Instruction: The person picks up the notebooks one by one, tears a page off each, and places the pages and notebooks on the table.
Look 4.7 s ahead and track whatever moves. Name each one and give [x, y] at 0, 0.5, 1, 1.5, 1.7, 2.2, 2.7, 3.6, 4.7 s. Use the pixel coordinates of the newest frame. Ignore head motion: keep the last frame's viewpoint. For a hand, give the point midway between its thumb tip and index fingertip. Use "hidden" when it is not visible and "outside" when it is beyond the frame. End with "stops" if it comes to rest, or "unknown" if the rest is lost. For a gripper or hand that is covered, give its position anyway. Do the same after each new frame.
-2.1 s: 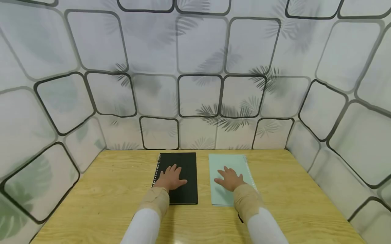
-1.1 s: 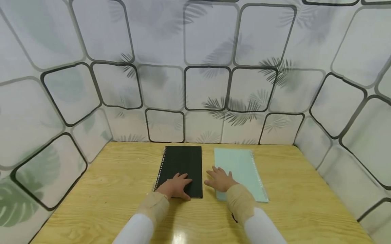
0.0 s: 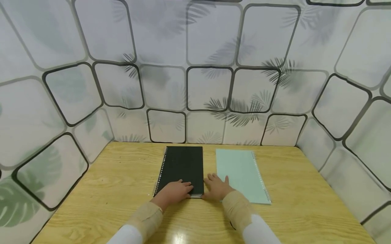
black spiral notebook: [181, 171] [181, 170] [181, 170] [181, 171] [181, 171] [181, 169] [163, 168] hidden [166, 174]
left hand: [192, 193] [191, 193] [190, 193] [190, 193] [189, 192] [184, 173] [130, 160] unknown

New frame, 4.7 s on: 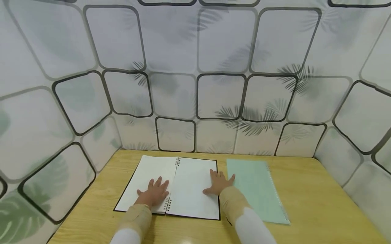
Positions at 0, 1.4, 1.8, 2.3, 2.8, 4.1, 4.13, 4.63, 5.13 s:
white punched notebook page: [195, 186] [197, 186] [200, 186] [200, 188] [200, 190] [205, 187] [206, 187] [208, 187] [216, 203]
left hand: [167, 186] [172, 179] stops
right hand: [207, 180] [214, 175] [211, 171] [201, 176] [199, 188] [222, 202] [222, 203] [227, 201] [238, 212]

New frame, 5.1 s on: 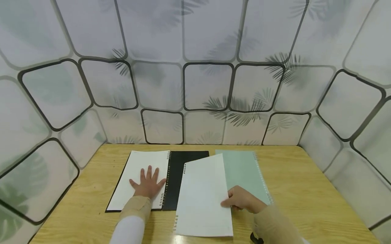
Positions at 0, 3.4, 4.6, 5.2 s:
black spiral notebook: [166, 179] hidden [190, 178] [189, 179]
white punched notebook page: [204, 196] [197, 231] stops
right hand: [226, 203] [206, 196] [204, 169] [209, 183]

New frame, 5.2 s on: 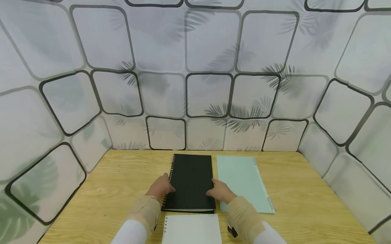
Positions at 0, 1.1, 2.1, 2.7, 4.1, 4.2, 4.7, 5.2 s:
left hand: [170, 183] [183, 179] [224, 192] [230, 206] [218, 212] [219, 213] [217, 203] [219, 205]
right hand: [210, 186] [224, 187] [262, 197] [262, 198] [230, 205] [229, 206] stops

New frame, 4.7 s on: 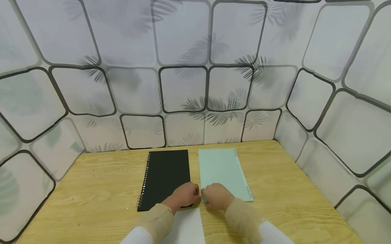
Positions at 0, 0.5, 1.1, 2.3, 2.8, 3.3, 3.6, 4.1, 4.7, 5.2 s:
mint green spiral notebook: [223, 174] [223, 174] [222, 173] [244, 171] [245, 175] stops
left hand: [198, 198] [199, 199] [201, 199] [209, 192] [207, 193] [205, 194] [207, 196] [207, 197] [207, 195] [205, 184]
right hand: [208, 200] [207, 200] [207, 199] [282, 165] [288, 189] [269, 174] [249, 175] [246, 175] [250, 175] [249, 176]

